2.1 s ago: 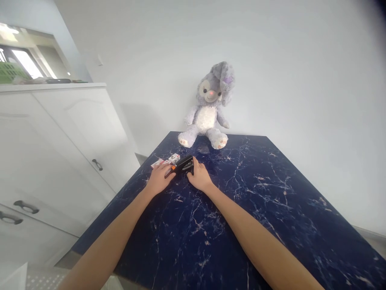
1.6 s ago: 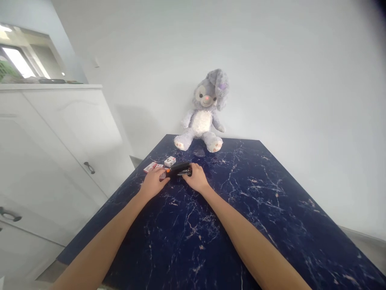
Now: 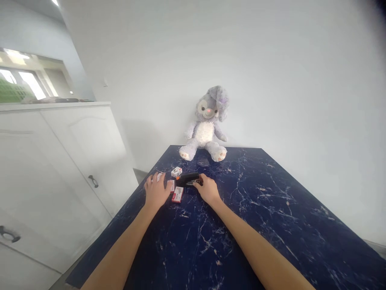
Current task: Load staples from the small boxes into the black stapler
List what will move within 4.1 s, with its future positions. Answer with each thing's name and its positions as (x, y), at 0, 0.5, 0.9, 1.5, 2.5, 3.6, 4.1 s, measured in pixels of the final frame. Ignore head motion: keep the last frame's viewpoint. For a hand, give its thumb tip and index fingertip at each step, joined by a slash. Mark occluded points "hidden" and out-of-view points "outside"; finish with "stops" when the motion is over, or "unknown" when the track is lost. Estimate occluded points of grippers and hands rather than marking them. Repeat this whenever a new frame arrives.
black stapler with orange button: (188, 179) (188, 180) (190, 177) (190, 177) (190, 177) (193, 177) (193, 185)
red and white staple box: (157, 177) (169, 186) (170, 188) (171, 196) (181, 194) (175, 177) (185, 192)
red and white staple box: (177, 194) (177, 194) (180, 195) (182, 196) (181, 204) hidden hidden
small white box with black picture: (177, 172) (177, 172) (177, 172) (177, 172) (177, 172) (181, 169) (189, 174)
left hand: (170, 182)/(166, 174) (170, 186)/(168, 180) (174, 192)/(174, 182) (174, 208)/(179, 183) (186, 197)/(186, 192) (177, 166)/(179, 167) (189, 179)/(191, 176)
right hand: (196, 183)/(198, 181) (201, 180)/(199, 175) (183, 199)/(182, 192) (182, 204)/(181, 191) (186, 203)/(182, 179) (201, 181)/(203, 169) (199, 189)/(195, 170)

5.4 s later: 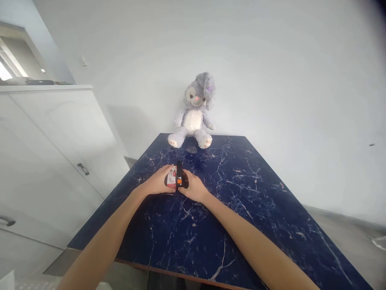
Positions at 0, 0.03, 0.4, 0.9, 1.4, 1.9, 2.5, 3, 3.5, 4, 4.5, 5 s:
black stapler with orange button: (179, 175) (179, 175) (185, 178) (210, 188) (209, 188) (208, 192) (208, 193) (208, 193) (210, 195) stops
red and white staple box: (171, 180) (171, 180) (178, 186) (199, 197) (199, 195) (197, 201) (199, 199) (199, 201) (201, 206) (201, 204) (202, 203) (201, 196)
small white box with black picture: (173, 169) (173, 170) (179, 174) (202, 181) (202, 180) (200, 184) (201, 184) (199, 184) (200, 189) (201, 187) (202, 186) (205, 182)
left hand: (175, 191)/(177, 167) (175, 192)/(177, 166) (181, 198)/(181, 167) (201, 215)/(202, 176) (201, 212)/(205, 182) (197, 217)/(203, 180) (195, 217)/(199, 176) (196, 219)/(201, 179) (197, 226)/(204, 184) (198, 227)/(203, 182) (200, 222)/(204, 181) (199, 210)/(204, 182)
right hand: (181, 188)/(180, 170) (182, 189)/(181, 169) (191, 190)/(187, 170) (219, 193)/(217, 173) (219, 196)/(213, 176) (219, 200)/(212, 178) (219, 199)/(211, 179) (218, 199)/(211, 179) (219, 198)/(212, 178) (220, 200)/(210, 180) (218, 199)/(210, 178) (219, 200)/(209, 182)

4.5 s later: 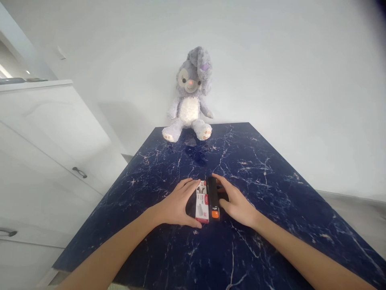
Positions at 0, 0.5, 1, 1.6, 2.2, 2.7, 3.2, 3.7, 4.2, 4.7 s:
red and white staple box: (202, 207) (201, 199) (201, 199) (202, 200) (203, 202) (203, 204) (203, 204) (204, 202) (202, 196) (199, 190)
small white box with black picture: (201, 187) (204, 181) (205, 181) (208, 183) (209, 184) (209, 185) (208, 185) (208, 185) (210, 183) (214, 182)
left hand: (201, 230)/(203, 180) (200, 216)/(204, 182) (200, 215)/(204, 185) (204, 215)/(209, 179) (204, 219)/(207, 183) (206, 223)/(209, 185) (199, 221)/(203, 181) (201, 218)/(203, 181) (198, 208)/(200, 180) (195, 205)/(198, 180)
right hand: (222, 200)/(211, 176) (222, 201)/(210, 180) (224, 198)/(221, 192) (223, 198)/(215, 175) (221, 198)/(215, 180) (224, 204)/(215, 180) (224, 206)/(215, 179) (223, 206)/(216, 178) (222, 208)/(226, 200) (216, 209)/(227, 204)

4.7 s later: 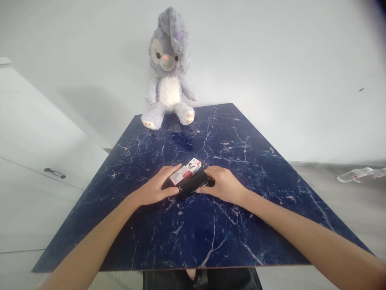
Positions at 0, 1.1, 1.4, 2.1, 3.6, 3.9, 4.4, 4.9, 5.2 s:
red and white staple box: (180, 175) (179, 172) (171, 166) (173, 164) (185, 182) (186, 179) (185, 179) (180, 171) (186, 180)
silver strip of staples: hidden hidden hidden hidden hidden hidden (201, 178) (209, 164) (205, 168)
left hand: (177, 190)/(180, 165) (176, 182)/(180, 172) (166, 165)/(168, 160) (165, 165)/(167, 159) (173, 177)/(176, 176) (173, 176)/(176, 175) (173, 175)/(177, 175) (169, 169)/(171, 167) (175, 178)/(178, 175)
right hand: (198, 191)/(209, 185) (219, 183)/(215, 185) (220, 182)/(218, 182) (219, 182)/(217, 185) (208, 185)/(200, 175) (209, 182)/(199, 177) (205, 181)/(203, 178) (213, 170)/(215, 171) (209, 175)/(209, 173)

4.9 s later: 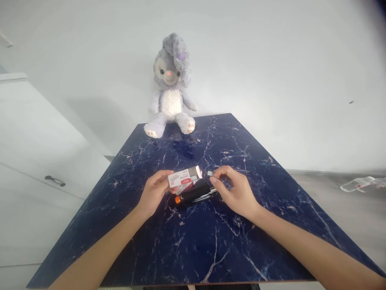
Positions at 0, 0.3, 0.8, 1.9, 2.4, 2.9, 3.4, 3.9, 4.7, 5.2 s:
red and white staple box: (182, 179) (188, 188) (188, 190) (193, 191) (194, 191) (172, 170) (177, 175) stops
silver strip of staples: (210, 173) (206, 177) hidden (208, 176) (205, 181) (219, 165) (214, 186) (217, 188) (213, 186) (218, 181)
left hand: (172, 178)/(173, 175) (177, 186)/(180, 183) (177, 187)/(181, 182) (181, 197)/(187, 189) (184, 197)/(191, 189) (167, 172)/(167, 167) (170, 178)/(172, 173) (171, 178)/(174, 178) (170, 178)/(173, 179) (176, 186)/(180, 181)
right hand: (214, 178)/(216, 179) (210, 184)/(210, 182) (213, 186)/(213, 187) (211, 181)/(214, 183) (206, 188)/(208, 187) (220, 165)/(217, 163) (217, 189)/(211, 184) (221, 192)/(217, 189) (216, 186)/(212, 186) (224, 188)/(215, 183)

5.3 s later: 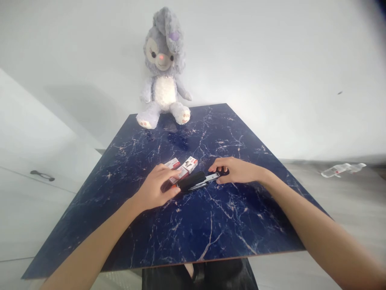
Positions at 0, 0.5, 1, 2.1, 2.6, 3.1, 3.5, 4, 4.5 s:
black stapler with orange button: (191, 182) (186, 182) (187, 182) (187, 183) (186, 184) (187, 182) (197, 187) (195, 186) (194, 185)
silver strip of staples: (212, 169) (213, 158) (209, 169) (205, 176) hidden hidden hidden hidden hidden
left hand: (178, 187)/(181, 174) (179, 190)/(184, 177) (178, 190)/(182, 177) (179, 190)/(183, 177) (173, 200)/(186, 176) (175, 200)/(183, 174) (198, 212)/(196, 176) (197, 212)/(198, 178) (170, 177)/(176, 170)
right hand: (219, 182)/(210, 174) (216, 163)/(218, 162) (210, 174)/(212, 171) (211, 178)/(208, 177) (214, 171)/(208, 169) (205, 177)/(202, 173) stops

